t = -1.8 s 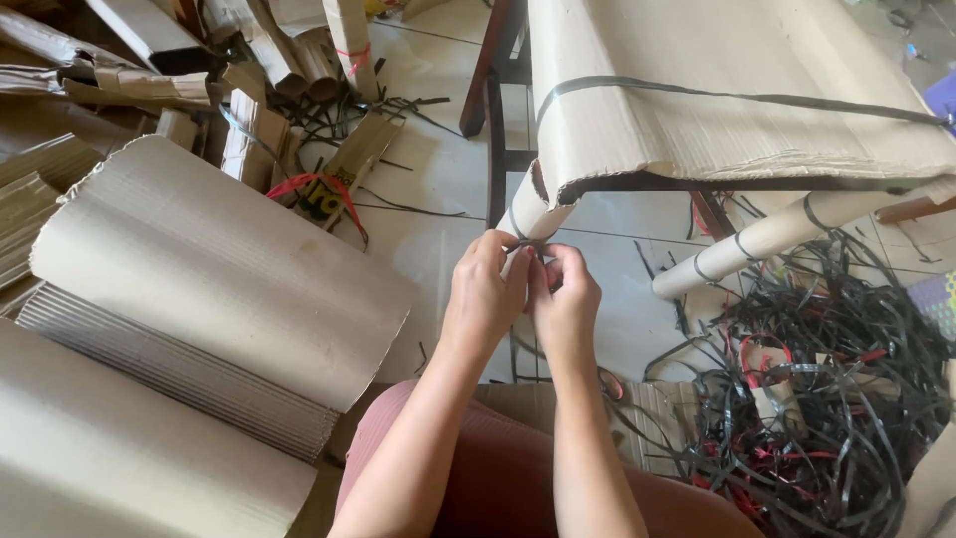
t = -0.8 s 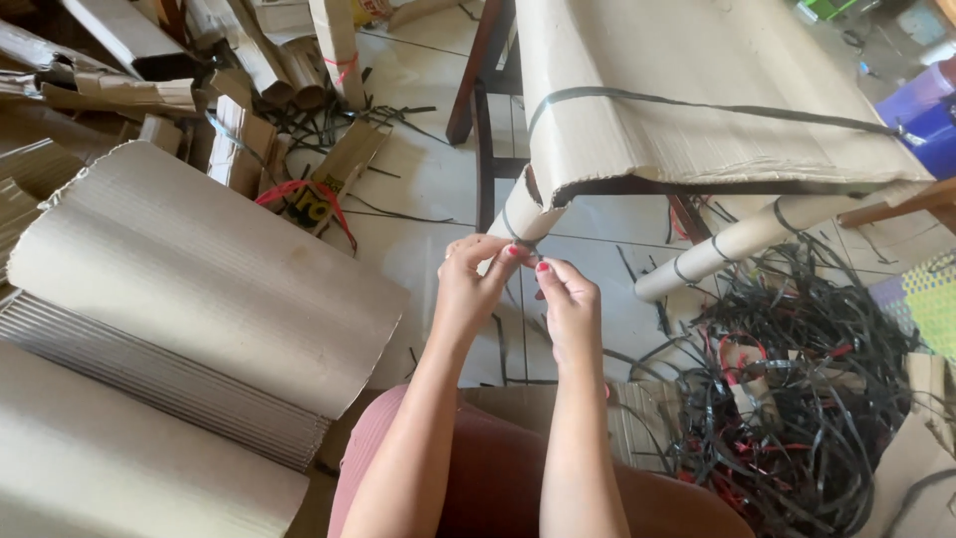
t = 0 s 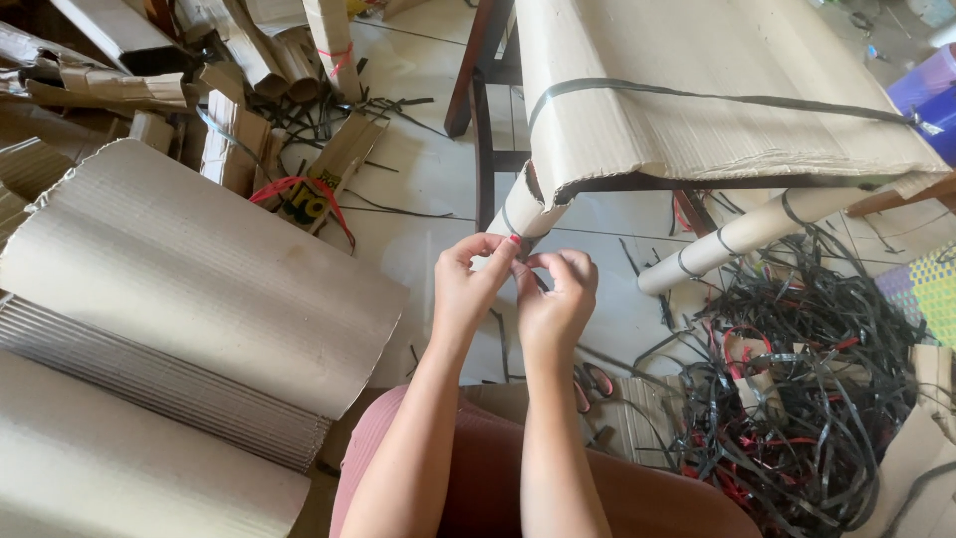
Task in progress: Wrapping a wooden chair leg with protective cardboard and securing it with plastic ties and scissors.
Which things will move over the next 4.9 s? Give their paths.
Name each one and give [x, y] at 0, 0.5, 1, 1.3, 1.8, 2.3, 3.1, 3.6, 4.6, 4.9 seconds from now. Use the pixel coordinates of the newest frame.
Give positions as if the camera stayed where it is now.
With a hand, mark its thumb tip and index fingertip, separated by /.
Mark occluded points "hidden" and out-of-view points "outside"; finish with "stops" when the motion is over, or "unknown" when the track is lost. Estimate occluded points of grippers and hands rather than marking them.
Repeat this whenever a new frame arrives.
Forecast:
scissors with red and black handles: [589, 381] [589, 381] [589, 381] [589, 381] [589, 381] [589, 381] [569, 366] [577, 357] [549, 308] [558, 373]
black plastic tie strip: [521, 251] [527, 251] [527, 252] [516, 253] [520, 244] [508, 299] [508, 297] [504, 300] [501, 280] [526, 326]
left hand: [516, 244]/[518, 251] [511, 250]/[511, 252] [519, 266]/[526, 244] [505, 232]/[508, 235] [469, 211]/[483, 221] [513, 253]/[494, 246] [507, 245]/[509, 253] [496, 246]/[499, 275] [499, 262]/[494, 298] [545, 315]/[543, 321]
right hand: [517, 261]/[530, 266] [529, 259]/[542, 245] [522, 260]/[534, 247] [520, 265]/[528, 265] [553, 262]/[549, 270] [503, 347]/[487, 371] [579, 390]/[585, 383] [611, 415]/[571, 385] [582, 334]/[557, 349] [559, 393]/[560, 393]

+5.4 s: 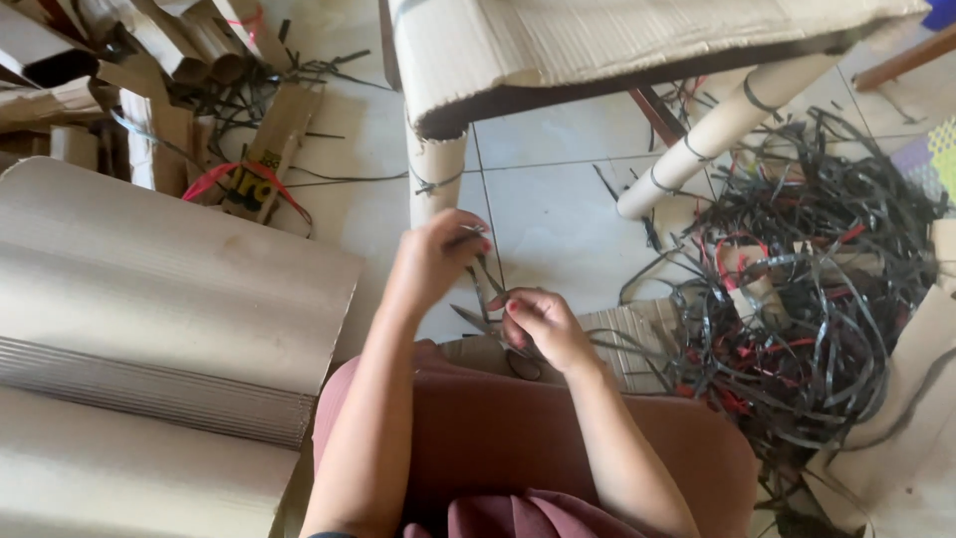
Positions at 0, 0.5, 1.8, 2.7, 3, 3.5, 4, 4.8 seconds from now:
black plastic tie strip: [485, 269] [433, 230] [460, 242] [453, 249] [444, 242] [450, 241] [453, 241] [455, 231]
left hand: [483, 246]/[487, 228] [407, 186]/[426, 187] [452, 245]/[452, 249] [459, 245]/[454, 242] [458, 246]/[454, 242] [451, 255]/[448, 251] [445, 245]/[448, 249] [436, 248]/[448, 251]
right hand: [507, 305]/[492, 310] [432, 226]/[464, 185] [482, 254]/[471, 243] [462, 265]/[460, 259] [446, 234]/[457, 223] [456, 237]/[460, 231] [460, 239]/[465, 233] [476, 225]/[475, 214]

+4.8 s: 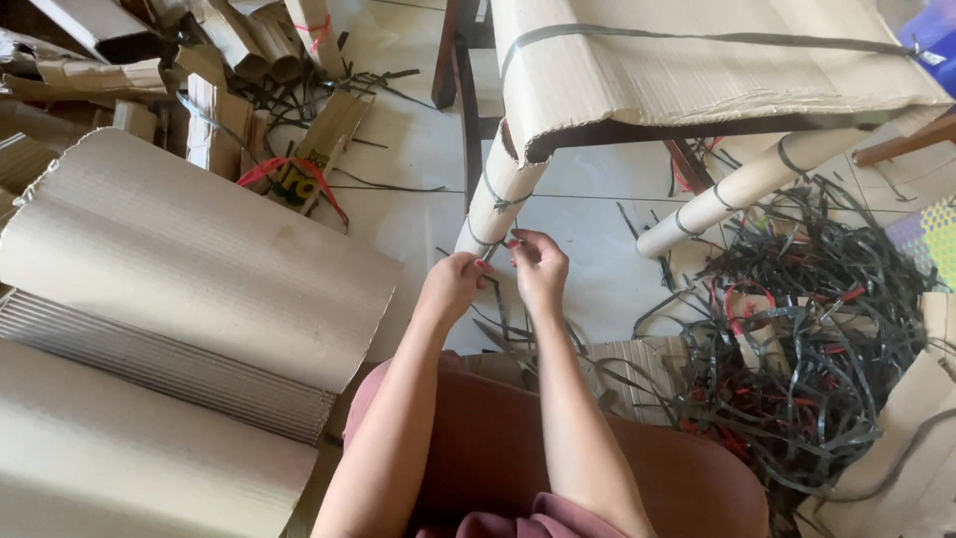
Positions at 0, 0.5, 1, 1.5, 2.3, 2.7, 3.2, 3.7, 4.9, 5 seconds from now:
left hand: [476, 263]/[485, 266] [477, 254]/[490, 266] [472, 264]/[483, 261] [480, 262]/[487, 256] [497, 253]/[492, 254] [492, 249]/[491, 251] [491, 250]/[489, 257] [496, 256]/[490, 261] [494, 257]/[497, 250] [491, 255]/[496, 248]
right hand: [515, 245]/[515, 235] [509, 249]/[502, 250] [513, 257]/[508, 251] [492, 264]/[492, 259] [496, 262]/[495, 260] [487, 260]/[491, 256] [497, 252]/[494, 248] [498, 258]/[501, 258] stops

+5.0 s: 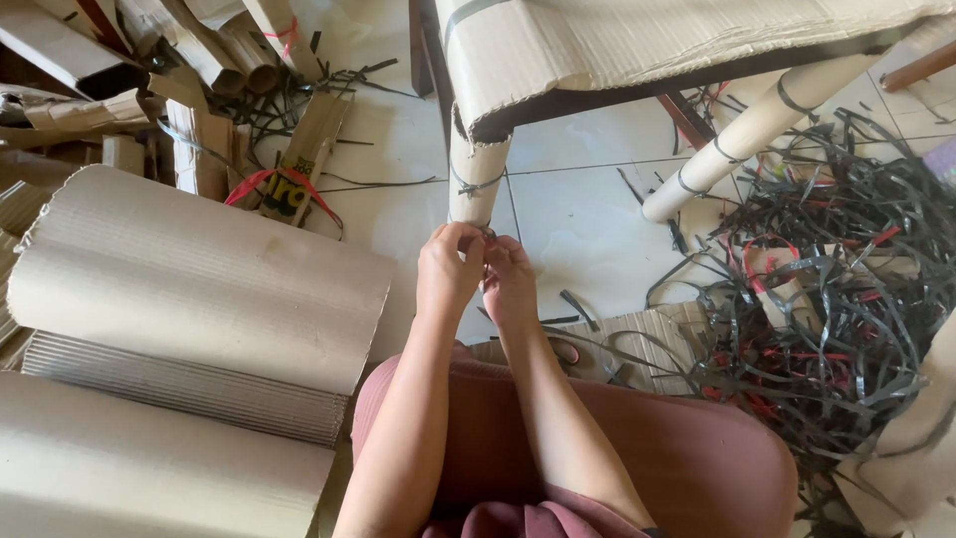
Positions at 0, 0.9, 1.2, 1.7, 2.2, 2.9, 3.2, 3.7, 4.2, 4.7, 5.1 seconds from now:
left hand: [475, 242]/[480, 234] [467, 240]/[476, 231] [475, 242]/[481, 231] [474, 241]/[481, 229] [475, 244]/[478, 235] [473, 238]/[459, 230] [476, 237]/[444, 224] [480, 245]/[485, 231] [473, 236]/[475, 236] stops

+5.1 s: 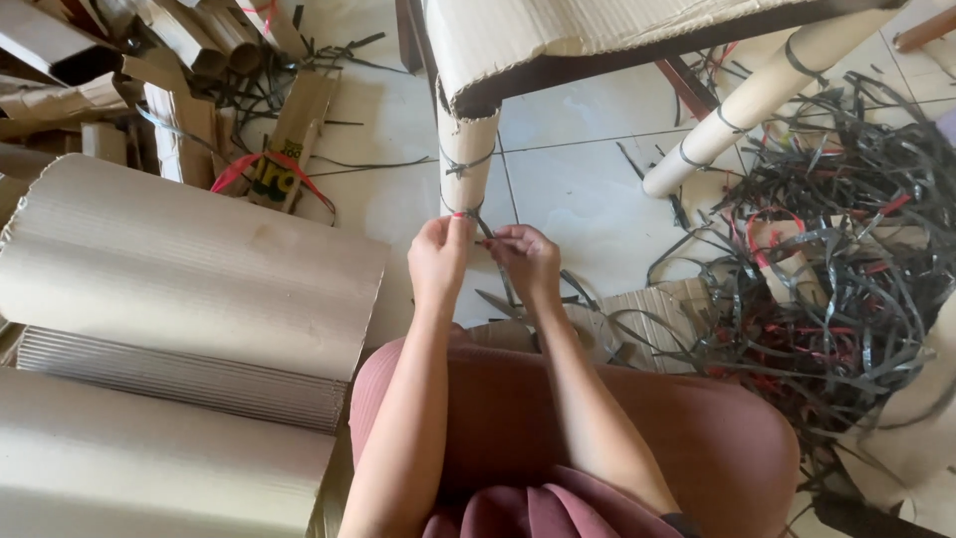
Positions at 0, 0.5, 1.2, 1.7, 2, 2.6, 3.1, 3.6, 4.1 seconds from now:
scissors with red and black handles: [517, 314] [517, 314] [517, 314] [517, 314] [517, 314] [522, 315] [533, 300] [527, 286] [497, 257]
black plastic tie strip: [481, 227] [466, 219] [475, 212] [473, 221] [480, 266] [470, 251] [471, 241] [464, 239] [456, 240]
left hand: [462, 214]/[462, 222] [476, 228]/[477, 227] [473, 225]/[473, 228] [468, 215]/[480, 224] [481, 214]/[483, 226] [472, 221]/[476, 227] [458, 230]/[462, 221] [450, 235]/[454, 228] [449, 233]/[457, 245]
right hand: [489, 244]/[491, 233] [466, 218]/[477, 214] [487, 205]/[487, 212] [477, 213]/[482, 220] [504, 282]/[504, 288] [538, 343]/[548, 327] [564, 318]/[551, 322] [549, 300]/[546, 305] [527, 265]/[533, 280]

